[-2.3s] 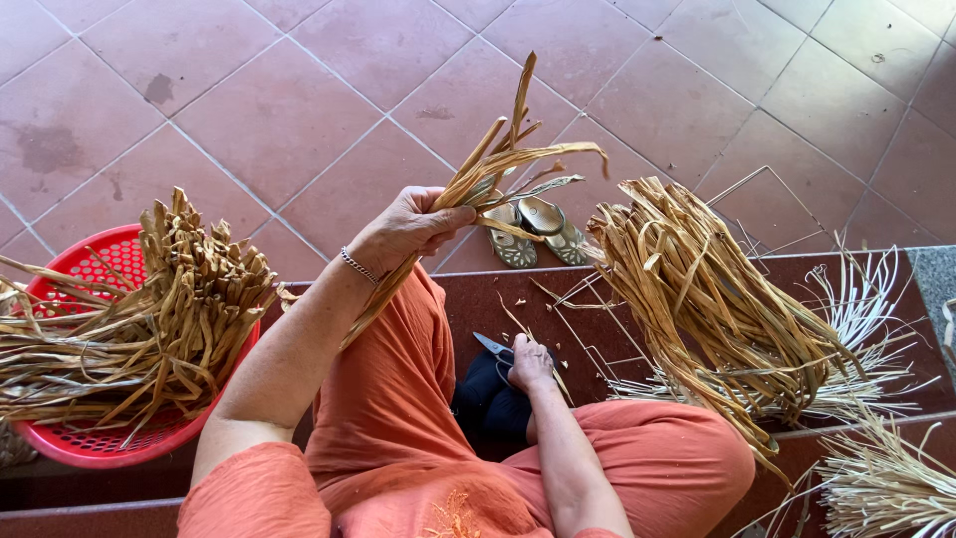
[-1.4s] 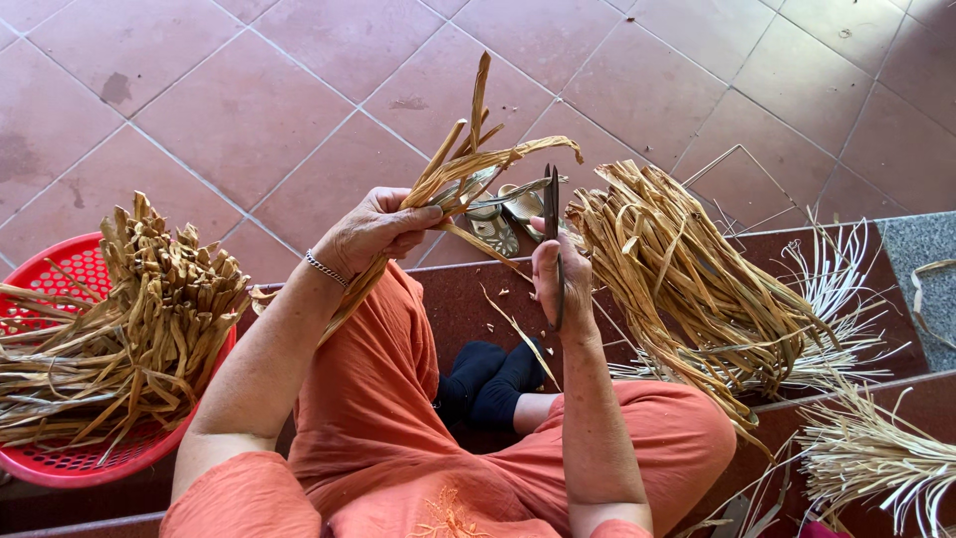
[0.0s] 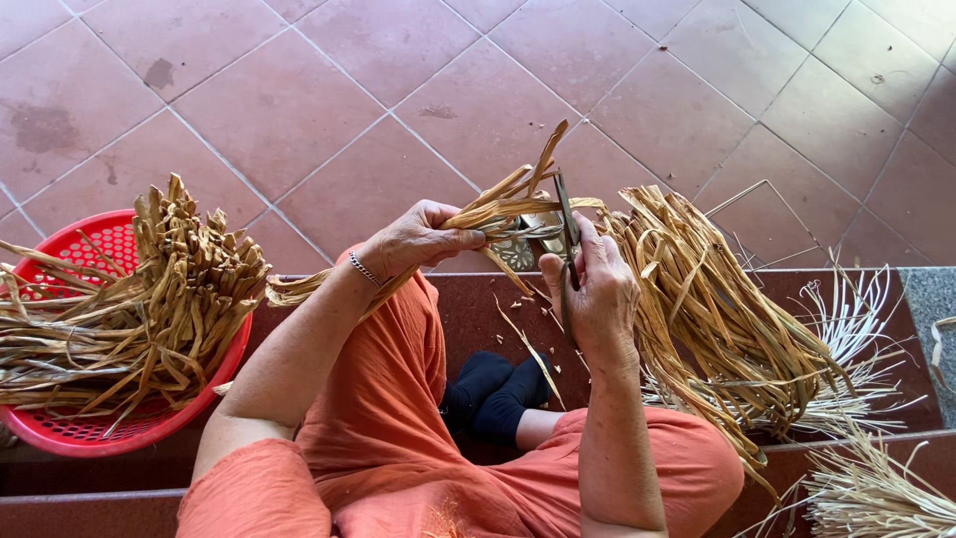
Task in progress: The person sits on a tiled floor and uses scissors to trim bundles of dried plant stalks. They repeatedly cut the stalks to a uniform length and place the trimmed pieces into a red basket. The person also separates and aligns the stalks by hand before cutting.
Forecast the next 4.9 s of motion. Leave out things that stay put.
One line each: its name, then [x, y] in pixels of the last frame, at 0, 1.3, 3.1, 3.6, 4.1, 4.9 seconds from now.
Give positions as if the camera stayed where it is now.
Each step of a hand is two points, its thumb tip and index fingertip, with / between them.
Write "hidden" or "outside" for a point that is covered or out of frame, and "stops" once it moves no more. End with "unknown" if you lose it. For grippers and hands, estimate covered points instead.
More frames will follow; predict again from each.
dark metal scissors: [569, 251] [584, 260] [589, 297] [581, 308] [569, 329] [535, 375]
small bunch of dried stalks: [456, 227] [410, 207] [240, 221] [25, 357] [107, 349] [131, 345]
left hand: [477, 237]/[483, 241] [431, 204]/[445, 217] [191, 99]/[211, 114] outside [27, 351]/[42, 385] [188, 302]/[181, 278]
right hand: [544, 255]/[582, 218] [621, 260]/[549, 235] [622, 265]/[576, 277] [615, 273]/[583, 288] [598, 288]/[564, 307] [526, 381]/[544, 358]

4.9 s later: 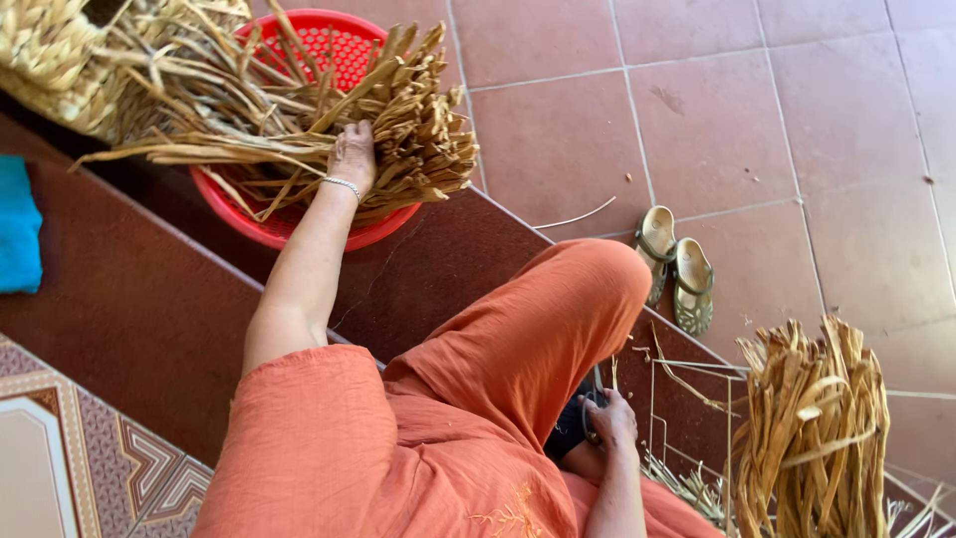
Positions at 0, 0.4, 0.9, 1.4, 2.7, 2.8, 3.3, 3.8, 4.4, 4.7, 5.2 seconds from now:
dark metal scissors: [596, 400] [593, 378] [651, 426] stops
thicker bunch of dried stalks: hidden hidden hidden hidden [681, 416] [667, 417] [667, 424] [674, 423] [684, 408] [688, 406] [659, 442]
left hand: [361, 141]/[369, 115] [345, 131]/[356, 115] [714, 279]/[724, 278] [765, 326]/[767, 332] [706, 363]/[700, 369] [691, 368]/[690, 370] [693, 378]/[689, 380] [691, 362]/[692, 369] [702, 363]/[706, 360] [714, 361]/[716, 360] [692, 399]/[686, 401]
right hand: [579, 396]/[605, 387] [563, 389]/[581, 379] [676, 371]/[680, 377] [723, 411]/[763, 418] [743, 422]/[746, 419] [712, 416]/[725, 419] [690, 422]/[698, 426] [725, 421]/[733, 421] [722, 406]/[732, 411] [697, 423]/[703, 419] [710, 406]/[700, 403]

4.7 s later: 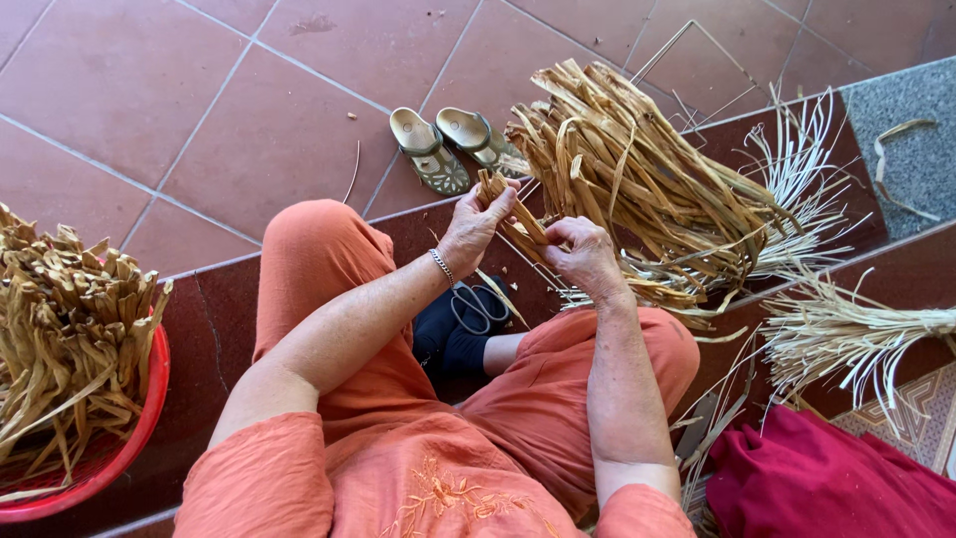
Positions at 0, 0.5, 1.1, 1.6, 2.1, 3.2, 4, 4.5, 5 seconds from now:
thicker bunch of dried stalks: [527, 242] [532, 289] [536, 288] [536, 284] [544, 273] [550, 278] [551, 271] stops
left hand: [508, 193]/[514, 188] [519, 237]/[522, 240] [516, 232]/[519, 237] [516, 230]/[519, 234] [517, 216]/[522, 212] [530, 207]/[537, 207] [521, 196]/[529, 195] [527, 203]/[534, 203] [520, 185]/[524, 182]
right hand: [543, 247]/[545, 239] [552, 220]/[550, 223] [545, 205]/[555, 256] [564, 275]/[574, 264] [598, 235]/[594, 225] [640, 200]/[647, 185] [586, 253]/[577, 238] [620, 177]/[628, 160] [587, 264]/[576, 263]

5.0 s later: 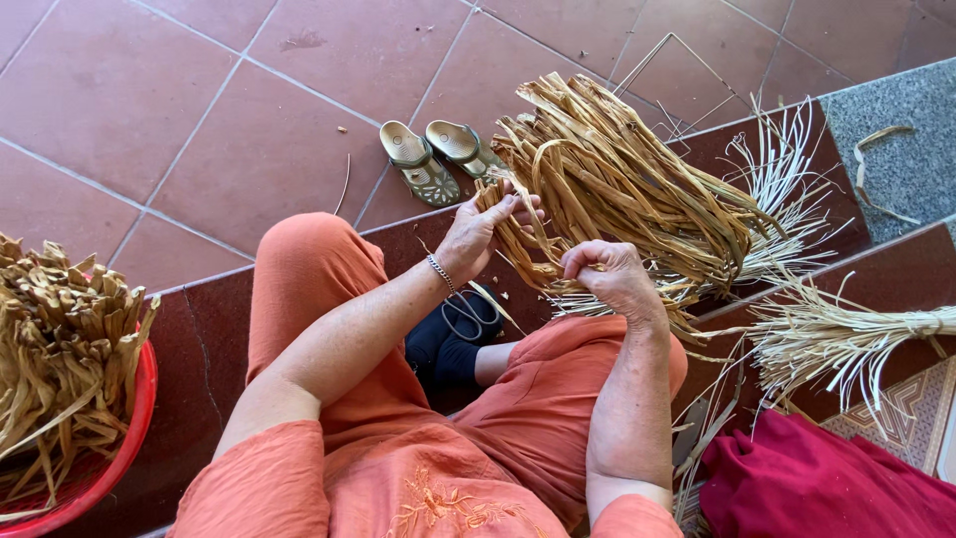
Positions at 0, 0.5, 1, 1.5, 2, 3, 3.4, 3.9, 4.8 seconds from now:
thicker bunch of dried stalks: [541, 275] [557, 264] [624, 239] [678, 266] [614, 276] [245, 168] [403, 212] [426, 233] [334, 177]
left hand: [507, 196]/[511, 193] [502, 194]/[510, 192] [638, 155]/[650, 156] [706, 199]/[723, 198] [602, 210]/[611, 205] [136, 103]/[147, 97] [418, 162]/[425, 149] [434, 200]/[449, 184] [351, 130]/[352, 128]
right hand: [575, 273]/[565, 272] [632, 262]/[633, 249] [642, 323]/[680, 289] [660, 304]/[665, 290] [655, 277]/[666, 279] [693, 279]/[700, 277] [556, 233]/[568, 194] [418, 241]/[410, 252] [471, 299]/[463, 287]

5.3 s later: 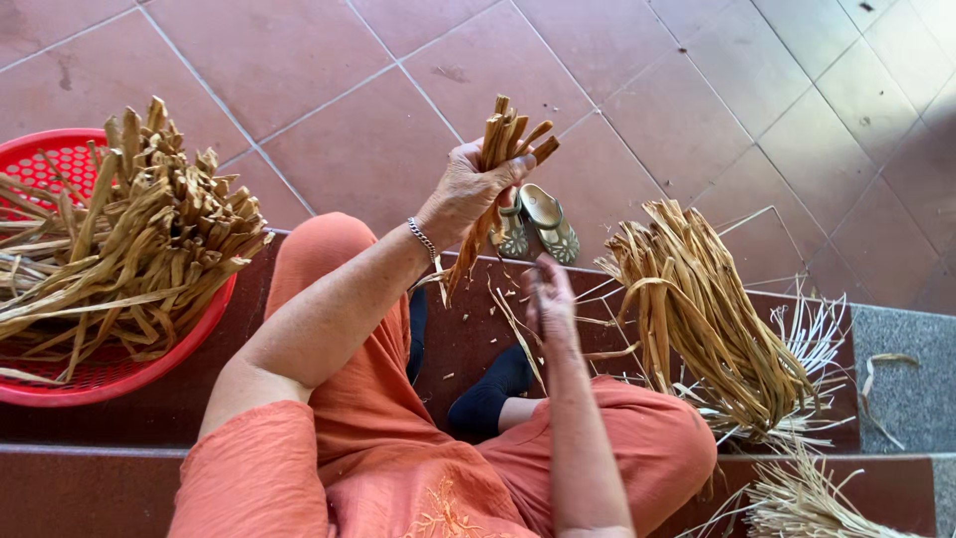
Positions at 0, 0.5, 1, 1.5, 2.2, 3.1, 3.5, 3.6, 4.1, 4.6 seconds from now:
dark metal scissors: [541, 296] [554, 233] [565, 229] [559, 232] [563, 232] [560, 231] [557, 236] [558, 237] [563, 231] [551, 231]
left hand: [529, 161]/[529, 160] [529, 166]/[528, 169] [539, 177]/[538, 183] [521, 171]/[524, 144] [541, 186]/[544, 164] [515, 171]/[533, 168] [536, 190]/[532, 158] [534, 185]/[530, 158] [523, 176]/[524, 164] [530, 182]/[537, 182]
right hand: [528, 278]/[542, 252] [563, 230]/[530, 209] [562, 233]/[543, 213] [549, 239]/[541, 206] [554, 233]/[545, 211] [546, 233]/[541, 205] [533, 230]/[546, 210] [538, 229]/[543, 211] [552, 229]/[540, 200] [538, 227]/[536, 203]

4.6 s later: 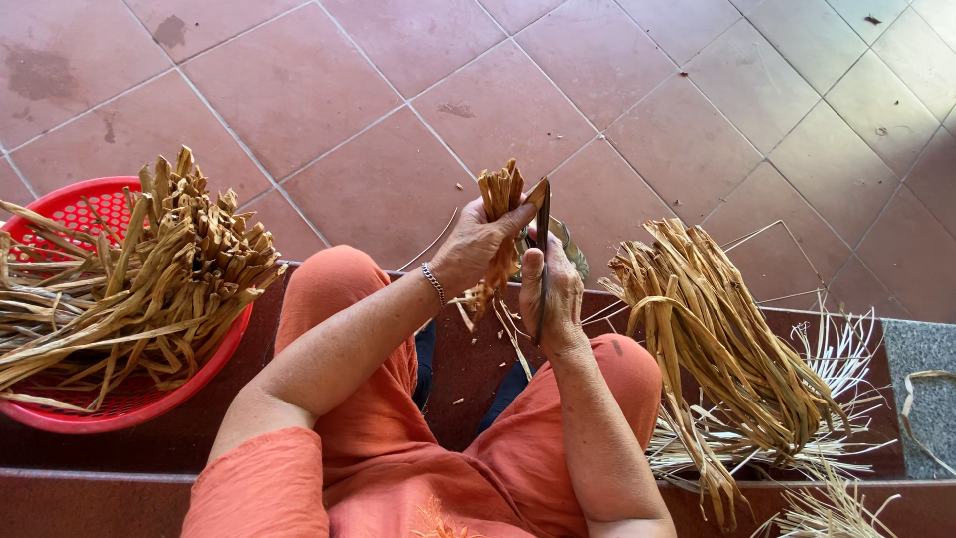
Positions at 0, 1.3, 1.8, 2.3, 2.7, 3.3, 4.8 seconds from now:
dark metal scissors: [542, 254] [568, 253] [537, 259] [540, 260] [552, 252] [530, 260] [467, 353]
thicker bunch of dried stalks: [499, 236] [487, 239] [492, 230] [497, 228] [495, 245] [504, 224] [413, 168]
left hand: [527, 208]/[535, 208] [524, 213]/[528, 213] [525, 214]/[518, 202] [530, 227]/[514, 193] [523, 204]/[527, 208] [521, 211]/[509, 203] [421, 121]/[435, 124]
right hand: [535, 251]/[535, 228] [565, 249]/[557, 234] [518, 266]/[539, 226] [525, 257]/[537, 231] [549, 248]/[542, 226] [511, 256]/[538, 222] [456, 349]/[471, 348]

